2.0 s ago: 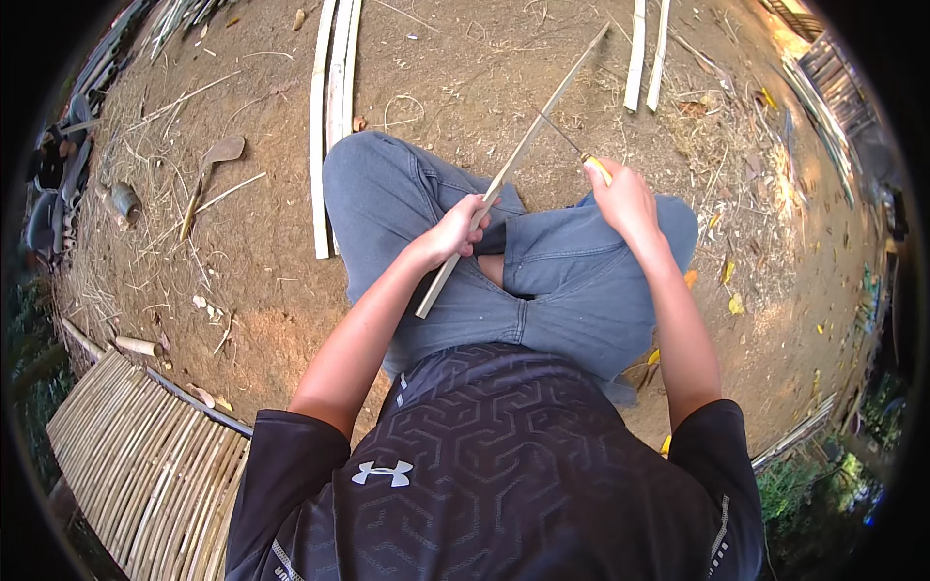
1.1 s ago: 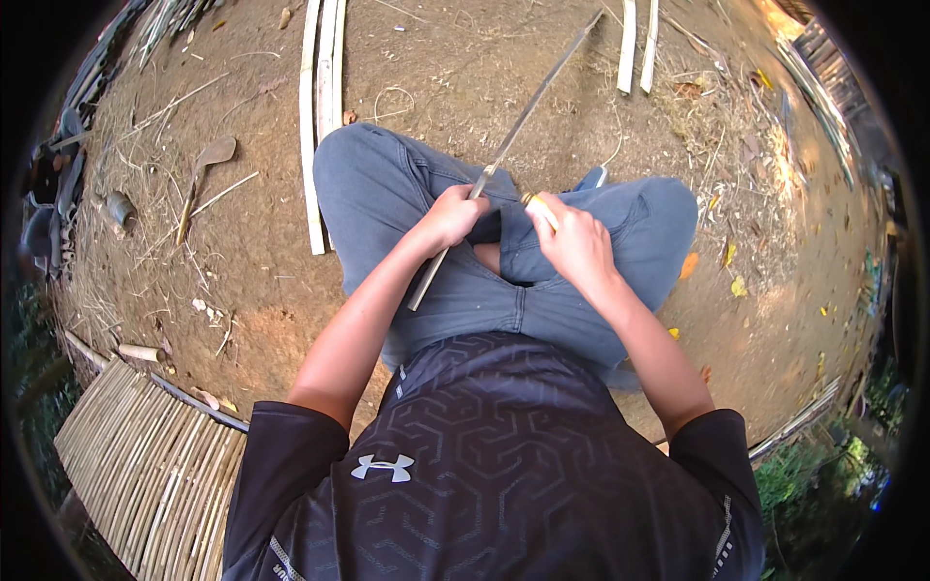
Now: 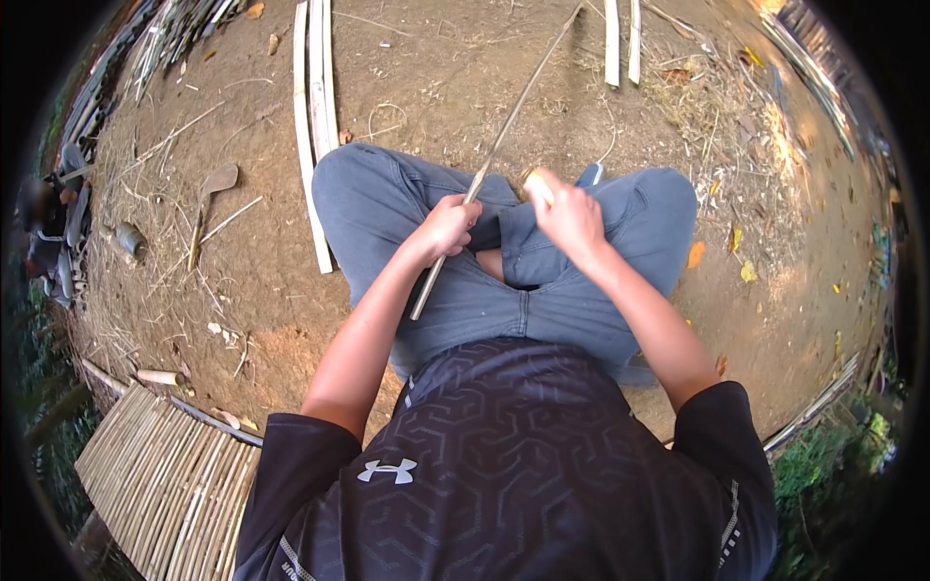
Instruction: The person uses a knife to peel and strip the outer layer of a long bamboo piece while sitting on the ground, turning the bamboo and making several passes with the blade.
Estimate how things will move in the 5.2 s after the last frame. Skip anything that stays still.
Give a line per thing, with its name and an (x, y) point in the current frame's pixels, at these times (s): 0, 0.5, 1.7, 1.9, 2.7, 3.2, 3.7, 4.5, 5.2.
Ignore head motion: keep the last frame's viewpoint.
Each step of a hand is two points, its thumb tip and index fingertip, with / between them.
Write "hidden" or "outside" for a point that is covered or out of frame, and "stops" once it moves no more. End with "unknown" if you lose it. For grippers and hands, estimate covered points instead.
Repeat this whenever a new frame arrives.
yellow-handled knife: (525, 177) (511, 169) (522, 182) (516, 193) (539, 150) (549, 145) (555, 127) (524, 127) (569, 110)
right hand: (531, 199)/(537, 182) (526, 188)/(533, 179) (531, 205)/(539, 191) (526, 210)/(535, 192) (545, 169)/(553, 161) (556, 164)/(560, 146) (559, 143)/(564, 131) (538, 150)/(541, 129) (574, 119)/(580, 112)

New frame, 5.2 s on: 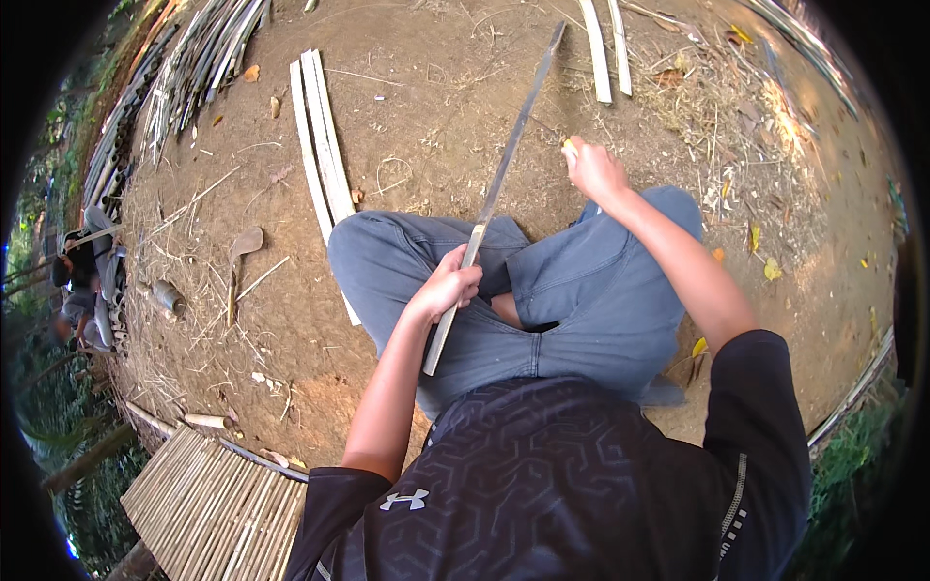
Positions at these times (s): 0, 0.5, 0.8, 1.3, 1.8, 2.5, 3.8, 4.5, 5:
yellow-handled knife: (561, 141) (560, 129) (548, 156) (518, 236) (520, 243) (509, 228) (534, 186) (524, 171) (523, 170)
right hand: (566, 150)/(572, 140) (563, 140)/(569, 136) (564, 165)/(563, 158) (529, 248)/(537, 240) (526, 264)/(537, 250) (519, 247)/(531, 227) (541, 203)/(553, 184) (536, 186)/(547, 180) (541, 174)/(550, 166)

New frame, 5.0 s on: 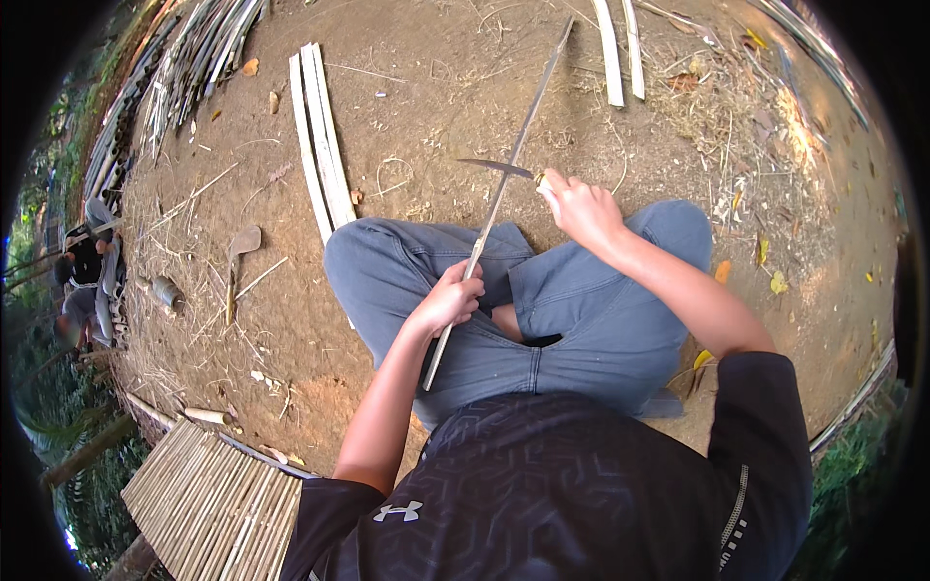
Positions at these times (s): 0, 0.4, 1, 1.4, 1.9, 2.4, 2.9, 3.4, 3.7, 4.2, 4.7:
long split bamboo strip: (496, 199) (497, 198) (504, 188) (499, 177) (502, 175) (509, 166) (507, 173) stops
yellow-handled knife: (530, 176) (549, 132) (568, 107) (554, 101) (564, 78) (588, 70) (526, 142) (528, 132) (522, 138) (547, 122) (529, 117)
left hand: (485, 287)/(479, 277) (485, 289)/(480, 280) (487, 289)/(481, 280) (479, 291)/(471, 282) (479, 294)/(470, 285) (480, 288)/(469, 279) (478, 293)/(481, 286) (474, 284)/(480, 279) (480, 268)/(487, 279) (485, 267)/(484, 283) (485, 260)/(484, 277)
right hand: (549, 181)/(559, 172) (560, 143)/(571, 137) (574, 113)/(582, 110) (567, 110)/(571, 106) (567, 86)/(577, 93) (589, 75)/(597, 82) (539, 147)/(542, 146) (537, 151)/(540, 138) (537, 151)/(541, 142) (556, 133)/(561, 128) (542, 129)/(546, 128)

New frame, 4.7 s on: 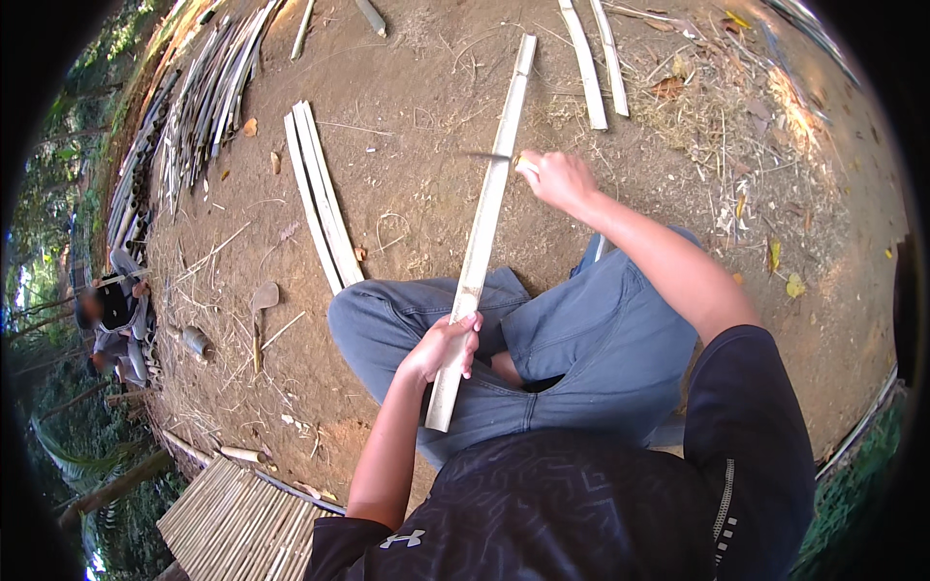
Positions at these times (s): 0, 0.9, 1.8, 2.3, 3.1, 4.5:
long split bamboo strip: (484, 228) (488, 228) (486, 227) (486, 224) (488, 226) (506, 244)
yellow-handled knife: (511, 158) (520, 144) (534, 132) (526, 132) (529, 134) (621, 150)
left hand: (475, 314)/(477, 329) (479, 315)/(478, 332) (475, 317)/(473, 336) (473, 316)/(472, 335) (476, 318)/(473, 336) (502, 305)/(497, 304)
right hand: (525, 170)/(530, 166) (530, 157)/(532, 145) (543, 138)/(554, 138) (536, 142)/(544, 141) (539, 138)/(549, 134) (604, 159)/(610, 161)

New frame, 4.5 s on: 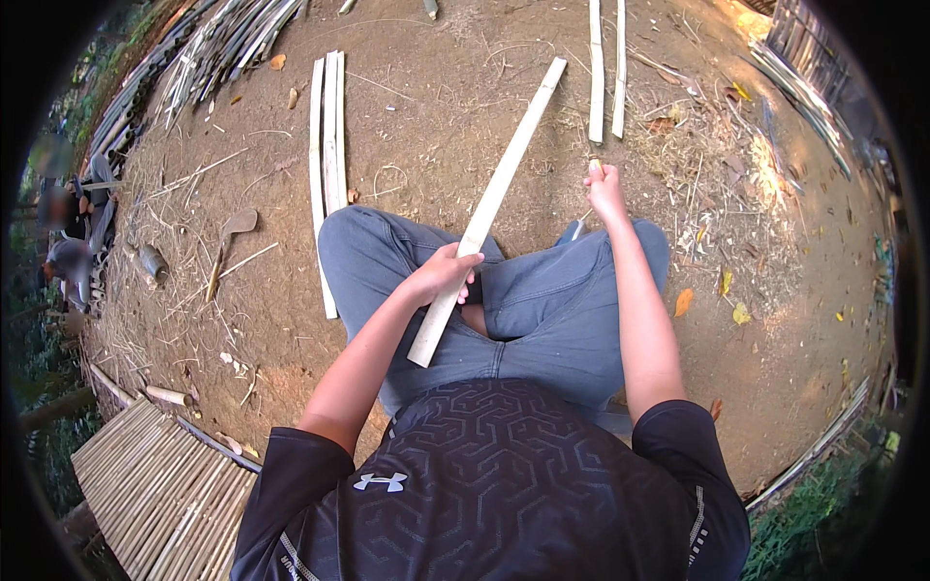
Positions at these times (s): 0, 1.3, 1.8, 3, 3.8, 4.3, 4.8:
long split bamboo strip: (488, 208) (470, 225) (475, 218) (468, 202) (478, 204) (465, 192) (418, 183)
yellow-handled knife: (594, 160) (510, 196) (514, 171) (514, 131) (572, 128) (522, 156) (499, 150)
left hand: (475, 259)/(469, 262) (469, 270)/(459, 271) (467, 278)/(459, 276) (463, 275)/(457, 270) (467, 275)/(460, 268) (429, 207)/(452, 195) (442, 221)/(415, 177)
right hand: (580, 163)/(583, 169) (508, 215)/(526, 212) (510, 188)/(527, 191) (526, 140)/(538, 135) (573, 126)/(566, 145) (495, 167)/(492, 166) (454, 163)/(454, 158)

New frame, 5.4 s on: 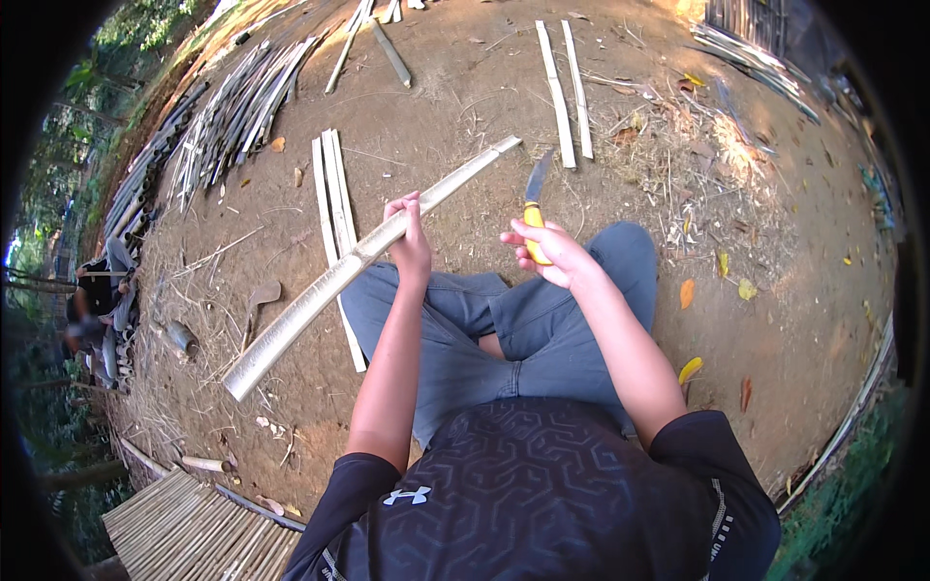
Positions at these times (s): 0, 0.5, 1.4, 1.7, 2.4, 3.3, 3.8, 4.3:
long split bamboo strip: (401, 224) (307, 201) (301, 209) (297, 202) (289, 218) (290, 209) (278, 217) (287, 227)
yellow-handled knife: (532, 203) (509, 208) (480, 191) (476, 189) (441, 197) (483, 196) (525, 217) (529, 219)
left hand: (411, 203)/(414, 202) (327, 177)/(342, 190) (320, 186)/(334, 201) (307, 185)/(319, 199) (318, 190)/(325, 201) (326, 184)/(331, 197) (303, 189)/(314, 202) (335, 206)/(348, 217)
right hand: (518, 221)/(515, 227) (519, 215)/(522, 228) (484, 194)/(491, 205) (473, 193)/(483, 205) (468, 195)/(478, 202) (493, 197)/(501, 206) (530, 217)/(528, 234) (530, 222)/(531, 232)

